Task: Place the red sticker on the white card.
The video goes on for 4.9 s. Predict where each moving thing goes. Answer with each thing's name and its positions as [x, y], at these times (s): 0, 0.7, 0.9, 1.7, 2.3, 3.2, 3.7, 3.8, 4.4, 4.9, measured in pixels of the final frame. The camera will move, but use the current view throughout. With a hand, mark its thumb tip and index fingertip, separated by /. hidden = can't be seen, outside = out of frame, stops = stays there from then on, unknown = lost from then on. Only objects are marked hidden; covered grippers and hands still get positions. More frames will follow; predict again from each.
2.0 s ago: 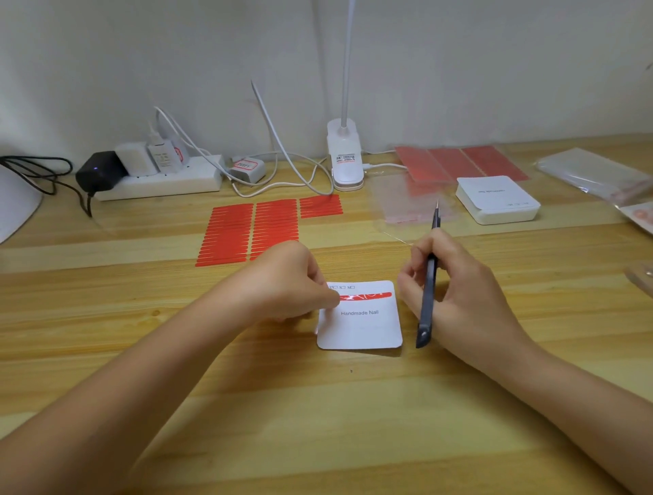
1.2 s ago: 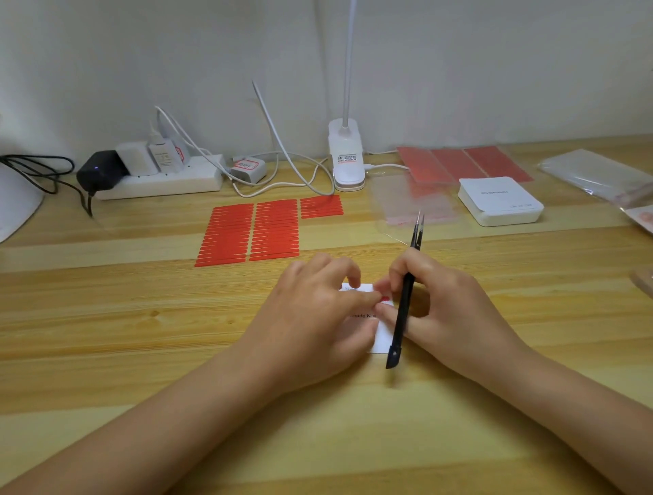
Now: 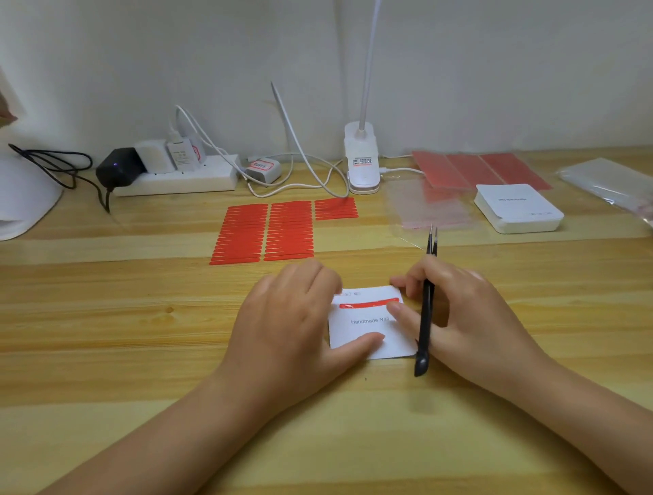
white Handmade Nail card: [371, 322] [376, 298] [376, 305] [380, 306] [384, 291] [381, 284] [374, 283] stops
red sticker strip: [369, 303] [383, 276] [384, 282] [384, 286] [388, 271] [380, 264] [375, 263] stops
black tweezers: [426, 302] [446, 287] [442, 293] [442, 287] [461, 281] [513, 243] [449, 314] [450, 317] [448, 317] [459, 310]
left hand: [379, 331]/[333, 303] [387, 304]/[367, 233] [393, 283]/[376, 256] [369, 284]/[371, 266] [360, 278]/[366, 247] [347, 273]/[375, 267] [345, 269]/[374, 270] [345, 269]/[374, 270] [345, 270]/[379, 275] [342, 271]/[375, 276]
right hand: [383, 307]/[412, 303] [383, 281]/[429, 276] [383, 287]/[420, 280] [398, 282]/[422, 279] [418, 262]/[432, 268] [433, 199]/[410, 213] [375, 280]/[394, 287] [374, 281]/[389, 288] [375, 281]/[392, 289] [387, 268]/[409, 282]

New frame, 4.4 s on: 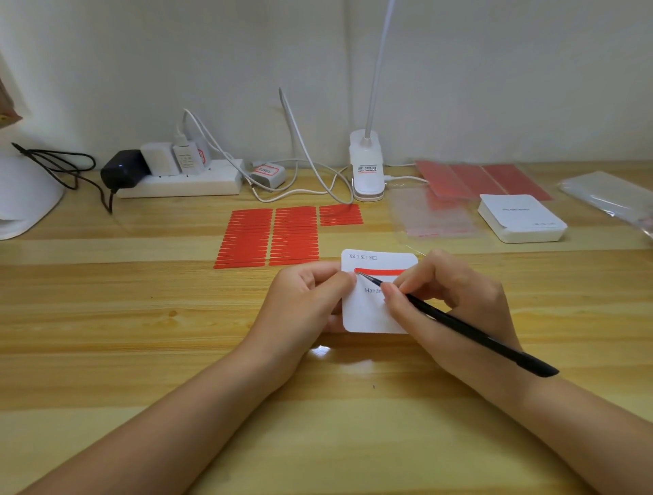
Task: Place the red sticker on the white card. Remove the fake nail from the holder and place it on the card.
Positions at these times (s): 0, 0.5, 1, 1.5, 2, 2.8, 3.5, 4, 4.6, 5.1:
white Handmade Nail card: [380, 291] [379, 289] [377, 286] [375, 280] [376, 283] [351, 308] stops
red sticker strip: [383, 272] [383, 269] [383, 265] [394, 249] [471, 210] [472, 252] hidden hidden hidden [470, 246]
black tweezers: [458, 325] [470, 318] [473, 315] [508, 289] [570, 255] [555, 224] hidden hidden hidden [434, 263]
wooden nail holder: hidden hidden hidden hidden hidden outside outside hidden hidden [139, 251]
left hand: [353, 276]/[389, 281] [350, 277]/[385, 282] [348, 275]/[380, 274] [341, 269]/[365, 265] [344, 272]/[366, 265] [308, 296]/[321, 271] unknown
right hand: [384, 287]/[401, 295] [396, 275]/[418, 289] [396, 269]/[416, 282] [437, 244]/[457, 258] [500, 206]/[522, 218] [477, 192]/[454, 216] unknown

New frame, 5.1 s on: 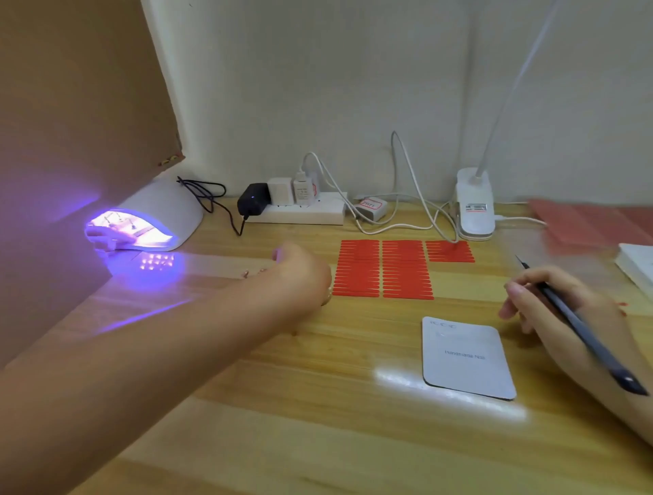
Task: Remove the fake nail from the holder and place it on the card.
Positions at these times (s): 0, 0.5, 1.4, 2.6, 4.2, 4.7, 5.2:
white Handmade Nail card: [465, 355] [465, 355] [471, 369] [483, 396] stops
black tweezers: [578, 326] [579, 327] [541, 351] [616, 310] hidden hidden hidden
wooden nail holder: [267, 274] [306, 300] [405, 288] [499, 312] hidden hidden hidden
wooden nail holder: [108, 238] [108, 238] [108, 238] [108, 238] [108, 238] [182, 252] [245, 264]
pink fake nail: hidden [332, 281] [431, 258] [547, 304] hidden hidden hidden
left hand: [290, 283]/[306, 277] [298, 305]/[321, 279] [407, 307]/[414, 256] [437, 300]/[452, 233] unknown
right hand: [499, 285]/[499, 293] [500, 285]/[502, 292] [477, 323]/[483, 317] [527, 293]/[548, 290] unknown

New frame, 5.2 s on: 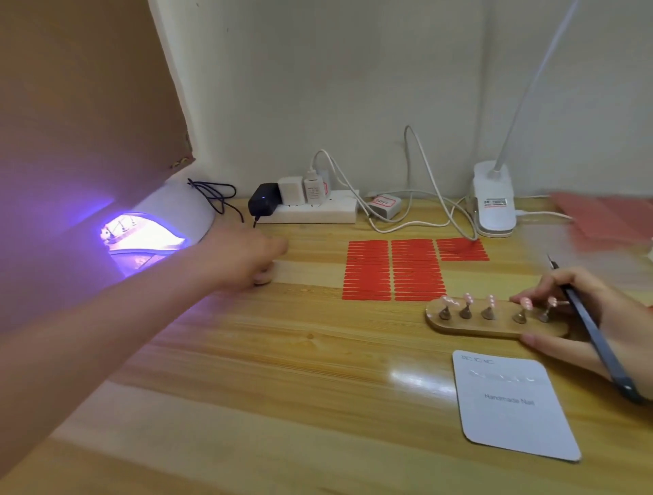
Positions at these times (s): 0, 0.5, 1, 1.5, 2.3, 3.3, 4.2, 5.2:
black tweezers: hidden [590, 327] [591, 331] [591, 330] outside outside outside outside
wooden nail holder: hidden [492, 320] [492, 321] [494, 319] [498, 325] [515, 330] stops
wooden nail holder: [258, 272] [311, 276] [305, 275] stops

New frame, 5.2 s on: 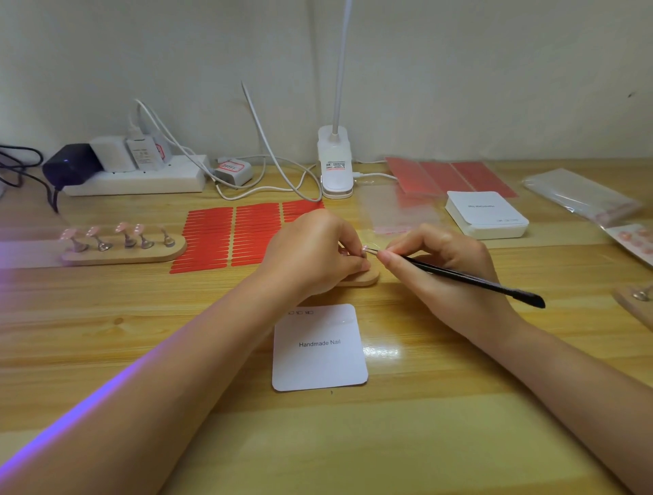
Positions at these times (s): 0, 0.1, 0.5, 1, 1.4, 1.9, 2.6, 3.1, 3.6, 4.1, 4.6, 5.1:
black tweezers: [455, 276] [451, 281] [447, 289] [454, 273] [461, 255] [468, 265] [448, 276] [443, 279] [445, 281] [446, 281] [482, 251] [482, 247]
pink fake nail: [364, 249] [364, 249] [364, 249] [364, 249] [364, 249] [364, 249] [364, 249] [364, 249] [366, 247] [374, 232] [393, 226] [392, 231]
left hand: [375, 260]/[368, 256] [375, 259]/[367, 254] [377, 260]/[366, 257] [376, 257]/[365, 257] [374, 259]/[363, 260] [375, 258]/[364, 255] [375, 258]/[367, 255] [375, 258]/[366, 254] [375, 258]/[365, 256] [374, 257]/[363, 258] [372, 256]/[366, 254] [374, 248]/[362, 216]
right hand: [374, 253]/[385, 261] [375, 256]/[382, 262] [374, 251]/[385, 260] [377, 246]/[390, 260] [387, 235]/[399, 247] [387, 242]/[404, 252] [372, 249]/[384, 258] [371, 249]/[378, 255] [376, 248]/[386, 254] [383, 235]/[395, 247] [411, 217]/[420, 230] [409, 221]/[421, 234]

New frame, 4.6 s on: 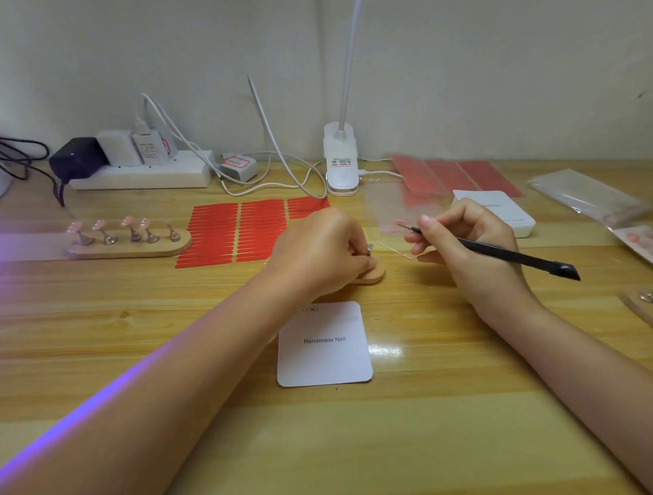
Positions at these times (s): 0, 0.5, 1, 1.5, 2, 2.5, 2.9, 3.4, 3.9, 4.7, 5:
black tweezers: [489, 250] [489, 247] [481, 272] [463, 331] [439, 360] [477, 333] [408, 344] [418, 334] [450, 305] [451, 314] [450, 316]
pink fake nail: [400, 223] [398, 229] [387, 242] [355, 294] [345, 314] [344, 314] [344, 315] [349, 312] [358, 285] [350, 291] [350, 290]
left hand: [378, 254]/[371, 252] [380, 246]/[368, 213] [342, 328]/[341, 307] [338, 327]/[340, 306] [337, 327]/[340, 304] [339, 328]/[341, 303] [340, 325]/[342, 307] [343, 328]/[345, 306] [344, 324]/[346, 293] [360, 302]/[357, 301] [355, 303]/[354, 305]
right hand: [418, 215]/[427, 229] [415, 219]/[428, 232] [398, 238]/[410, 251] [366, 289]/[380, 300] [357, 309]/[372, 317] [385, 267]/[377, 275] [341, 317]/[350, 312] [350, 314]/[354, 314] [357, 287]/[388, 281] [354, 295]/[385, 294] [352, 295]/[381, 294]

